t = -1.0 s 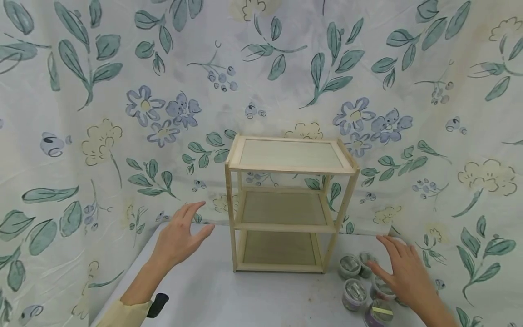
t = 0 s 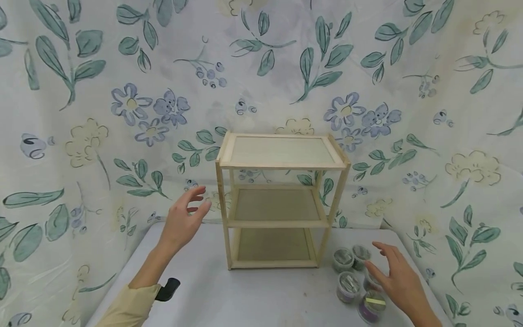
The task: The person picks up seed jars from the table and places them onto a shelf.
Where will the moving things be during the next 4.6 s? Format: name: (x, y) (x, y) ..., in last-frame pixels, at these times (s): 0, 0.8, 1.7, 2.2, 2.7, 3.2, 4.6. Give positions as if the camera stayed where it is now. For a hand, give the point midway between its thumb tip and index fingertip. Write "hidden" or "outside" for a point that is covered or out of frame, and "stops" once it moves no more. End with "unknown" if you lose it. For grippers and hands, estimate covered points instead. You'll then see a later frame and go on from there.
left hand: (196, 194) (210, 178) stops
right hand: (354, 250) (356, 265) (370, 296) (362, 303) (359, 298) (353, 296) (359, 293)

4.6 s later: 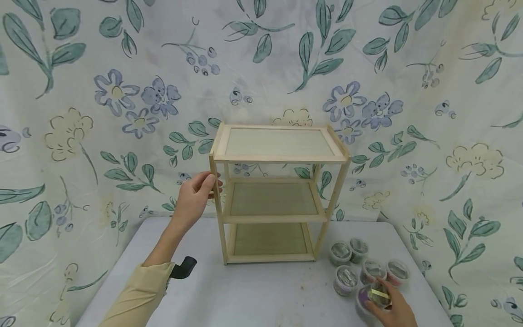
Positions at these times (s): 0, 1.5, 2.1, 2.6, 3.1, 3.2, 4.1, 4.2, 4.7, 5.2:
purple-label seed jar: (374, 298) (329, 226) (311, 201) (297, 162) (287, 130) (284, 127) (257, 121) (251, 125) (243, 136) (243, 136)
right hand: (356, 286) (321, 218) (304, 195) (288, 164) (274, 130) (270, 125) (241, 121) (237, 123) (227, 135) (228, 137)

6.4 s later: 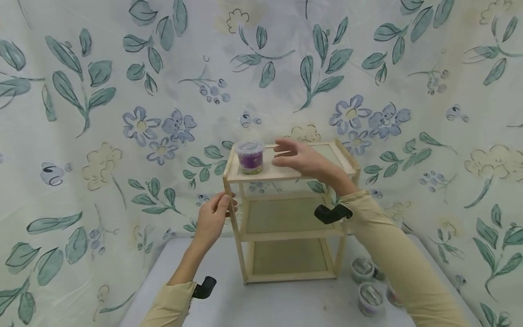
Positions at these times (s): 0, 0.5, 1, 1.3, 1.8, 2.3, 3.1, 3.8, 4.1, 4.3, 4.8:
purple-label seed jar: (370, 299) (370, 299) (370, 299) (370, 299) (370, 299) (372, 299) (371, 301) (391, 303) (401, 305) (406, 292) (409, 248)
right hand: (261, 151) (312, 147) (370, 219) (373, 261) (365, 289) (358, 293) (355, 297) unknown

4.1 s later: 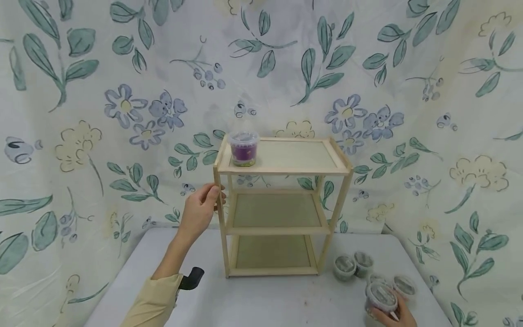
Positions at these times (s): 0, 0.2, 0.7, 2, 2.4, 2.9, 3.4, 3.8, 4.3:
purple-label seed jar: (381, 302) (387, 290) (395, 248) (382, 159) (360, 140) (340, 140) (328, 146) (323, 149) (324, 149)
right hand: (364, 291) (372, 280) (380, 240) (365, 155) (344, 136) (323, 138) (311, 141) (307, 145) (309, 146)

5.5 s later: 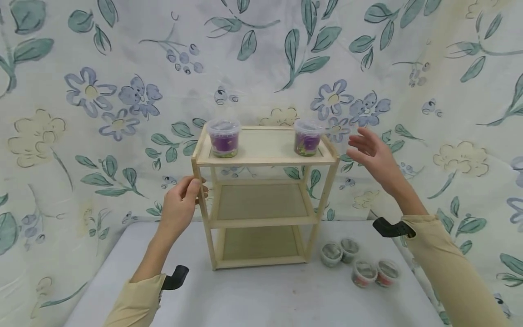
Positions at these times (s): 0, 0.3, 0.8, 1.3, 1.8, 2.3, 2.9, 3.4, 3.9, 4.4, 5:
right hand: (338, 139) (351, 153) (366, 208) (368, 258) (366, 265) (352, 262) (347, 270) (346, 270) (348, 273) (352, 272) (342, 258)

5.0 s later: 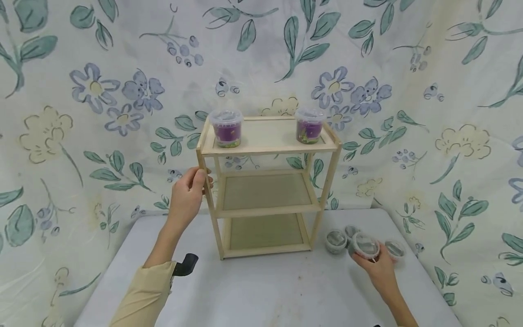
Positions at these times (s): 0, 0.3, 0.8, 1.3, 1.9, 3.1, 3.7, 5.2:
red-label seed jar: (364, 248) (357, 241) (349, 231) (325, 213) (289, 194) (242, 182) (238, 185) (234, 188)
right hand: (346, 243) (338, 238) (330, 228) (307, 214) (272, 197) (231, 183) (226, 188) (224, 191)

